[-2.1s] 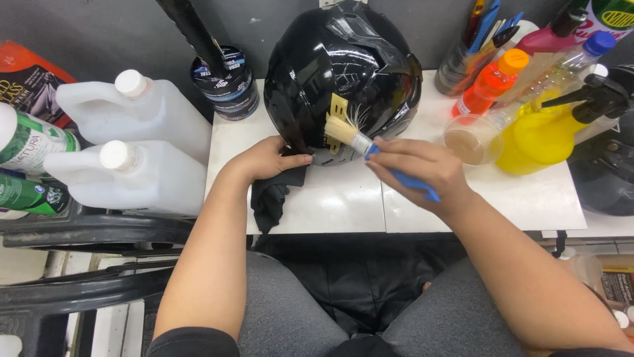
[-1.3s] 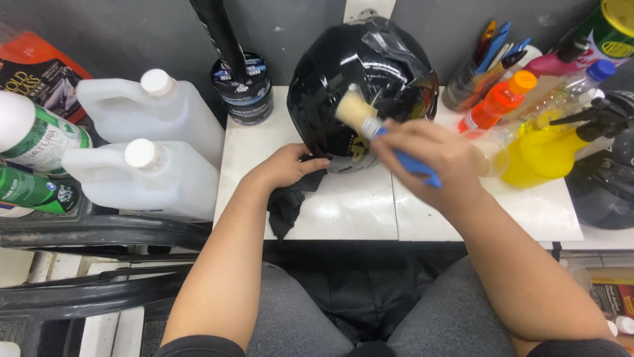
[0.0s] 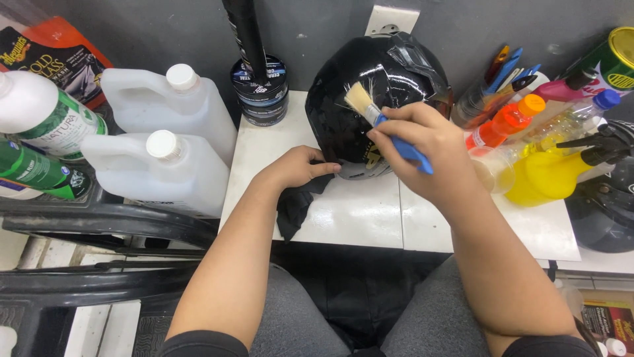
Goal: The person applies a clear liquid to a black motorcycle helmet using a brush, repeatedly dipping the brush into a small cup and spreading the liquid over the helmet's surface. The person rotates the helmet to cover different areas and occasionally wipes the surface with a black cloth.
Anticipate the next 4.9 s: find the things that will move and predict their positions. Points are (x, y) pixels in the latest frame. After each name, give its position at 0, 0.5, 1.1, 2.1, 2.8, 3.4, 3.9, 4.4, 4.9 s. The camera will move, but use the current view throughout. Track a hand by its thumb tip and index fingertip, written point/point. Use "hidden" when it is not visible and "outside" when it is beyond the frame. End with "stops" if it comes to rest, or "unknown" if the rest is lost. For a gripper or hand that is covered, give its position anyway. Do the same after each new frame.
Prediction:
blue-handled paintbrush: (383, 124) (428, 121) (431, 123) (362, 149) (353, 157) (375, 180) (390, 189) (398, 190) (390, 194)
black cloth: (295, 206) (295, 206) (295, 206) (296, 205) (310, 177) (317, 189) (323, 195) (320, 195) (317, 200)
left hand: (345, 168)/(331, 166) (342, 169)/(329, 169) (341, 168)/(327, 170) (324, 193)/(325, 172) (314, 152)/(300, 135) (328, 175)/(316, 160) (340, 184)/(328, 165) (338, 178)/(324, 157) (333, 186)/(326, 166)
right hand: (374, 135)/(374, 131) (417, 122)/(419, 124) (420, 129)/(422, 130) (356, 158)/(352, 149) (352, 167)/(345, 160) (372, 187)/(368, 183) (389, 200)/(385, 195) (396, 198)/(390, 195) (387, 203)/(383, 202)

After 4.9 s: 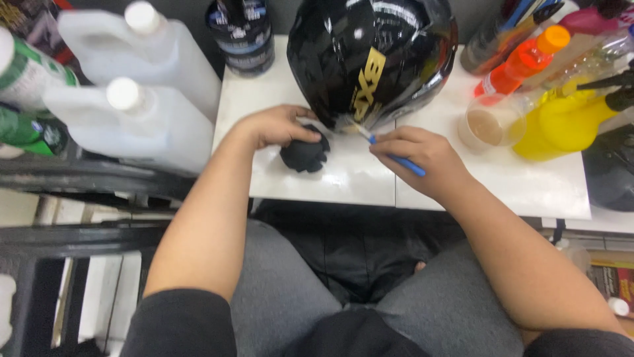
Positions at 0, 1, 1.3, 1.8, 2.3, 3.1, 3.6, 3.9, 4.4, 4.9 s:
blue-handled paintbrush: (377, 143) (385, 148) (373, 152) (363, 152) (359, 155) (390, 150) (389, 145) (386, 148) (398, 142) (404, 127)
black cloth: (305, 152) (286, 157) (274, 166) (279, 165) (278, 166) (281, 167) (285, 164) stops
left hand: (322, 137)/(318, 116) (291, 126)/(298, 116) (291, 134)/(297, 125) (299, 133)/(304, 124) (297, 136)/(301, 127) (303, 139)/(305, 128) (309, 138)/(310, 128) (313, 136)/(313, 126) stops
right hand: (374, 154)/(369, 152) (385, 156)/(377, 158) (375, 162)/(368, 162) (367, 162)/(361, 162) (361, 163)/(356, 164) (389, 156)/(384, 160) (386, 152)/(381, 156) (384, 154)/(378, 155) (393, 149)/(388, 149) (397, 135)/(397, 134)

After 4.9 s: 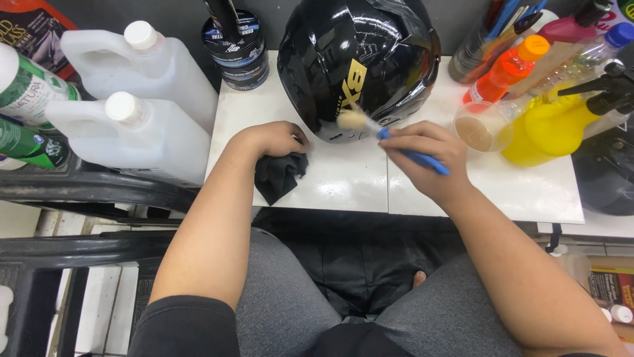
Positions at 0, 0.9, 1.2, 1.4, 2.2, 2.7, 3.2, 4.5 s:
blue-handled paintbrush: (388, 137) (410, 122) (414, 128) (432, 115) (393, 153) (398, 141) (441, 116) (432, 72)
black cloth: (279, 177) (283, 178) (285, 178) (285, 177) (289, 177) (286, 177) (291, 178) (314, 187)
left hand: (306, 148)/(306, 141) (313, 154)/(307, 146) (324, 156)/(315, 148) (326, 156)/(314, 151) (322, 153)/(312, 150) (319, 153)/(308, 149) (326, 162)/(312, 155) (340, 177)/(332, 167)
right hand: (382, 144)/(381, 144) (401, 130)/(403, 127) (405, 134)/(406, 130) (424, 119)/(427, 116) (388, 165)/(384, 161) (390, 149)/(390, 144) (429, 120)/(442, 117) (413, 71)/(431, 71)

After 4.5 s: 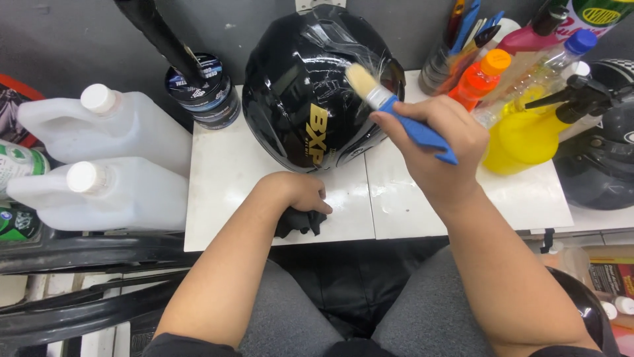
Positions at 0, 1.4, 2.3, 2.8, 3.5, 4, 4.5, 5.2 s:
blue-handled paintbrush: (396, 110) (324, 125) (361, 110) (391, 127) (406, 134) (423, 143) (397, 167) (387, 178)
black cloth: (300, 221) (275, 214) stops
left hand: (324, 210)/(317, 197) (300, 186)/(291, 164) (301, 190)/(294, 173) (304, 192)/(291, 187) (306, 187)/(290, 182) stops
right hand: (378, 111)/(395, 110) (312, 133)/(317, 135) (352, 115)/(354, 114) (378, 138)/(386, 135) (394, 138)/(402, 136) (413, 148)/(420, 141) (386, 173)/(387, 171) (382, 184)/(381, 183)

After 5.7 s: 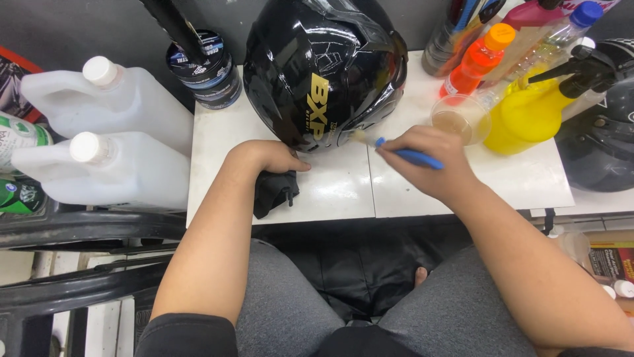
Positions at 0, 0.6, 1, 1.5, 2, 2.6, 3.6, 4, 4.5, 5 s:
blue-handled paintbrush: (386, 145) (387, 143) (409, 127) (416, 127) (438, 105) (403, 132) (433, 80) (409, 89) (422, 98) (426, 86)
black cloth: (275, 191) (275, 191) (274, 192) (273, 192) (271, 191) (272, 191) (274, 191) (275, 191) (349, 138) (322, 196)
left hand: (307, 168)/(291, 162) (308, 167)/(291, 163) (307, 168)/(290, 161) (307, 168)/(290, 160) (307, 167)/(289, 158) (307, 167)/(289, 157) (309, 169)/(288, 158) (307, 168)/(289, 160) (339, 131)/(352, 121) (319, 187)/(323, 187)
right hand: (380, 150)/(379, 147) (378, 149)/(378, 146) (401, 130)/(404, 128) (408, 130)/(412, 125) (429, 106)/(432, 105) (394, 138)/(395, 136) (423, 79)/(421, 87) (404, 93)/(403, 96) (414, 97)/(416, 100) (419, 87)/(420, 92)

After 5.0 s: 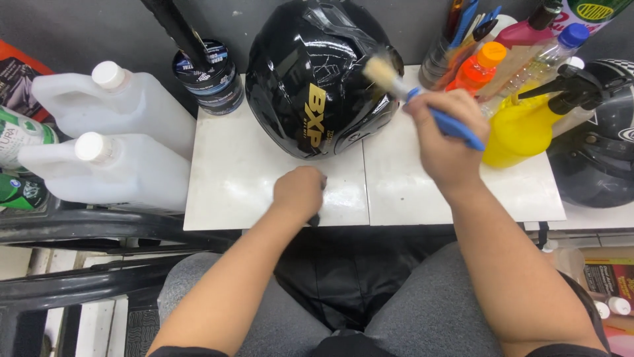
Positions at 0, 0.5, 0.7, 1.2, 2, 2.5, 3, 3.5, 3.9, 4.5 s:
blue-handled paintbrush: (418, 99) (400, 105) (354, 139) (356, 131) (390, 113) (400, 105) (395, 105) (362, 104) (356, 84) (358, 80)
black cloth: (318, 202) (263, 199) (265, 202) (269, 197) (332, 189) (315, 210) (256, 192) (264, 185) stops
left hand: (316, 193)/(319, 194) (308, 173)/(285, 152) (305, 174)/(291, 160) (308, 170)/(291, 158) (336, 147)/(343, 142) (306, 195)/(307, 195) (284, 166)/(263, 141) (300, 161)/(287, 134) (299, 159)/(290, 137) (302, 160)/(293, 143)
right hand: (412, 100)/(412, 104) (390, 108)/(392, 115) (346, 142)/(349, 145) (350, 138)/(352, 141) (380, 115)/(386, 117) (393, 107)/(397, 111) (386, 107)/(389, 112) (354, 111)/(356, 115) (350, 91)/(349, 92) (352, 84)/(353, 86)

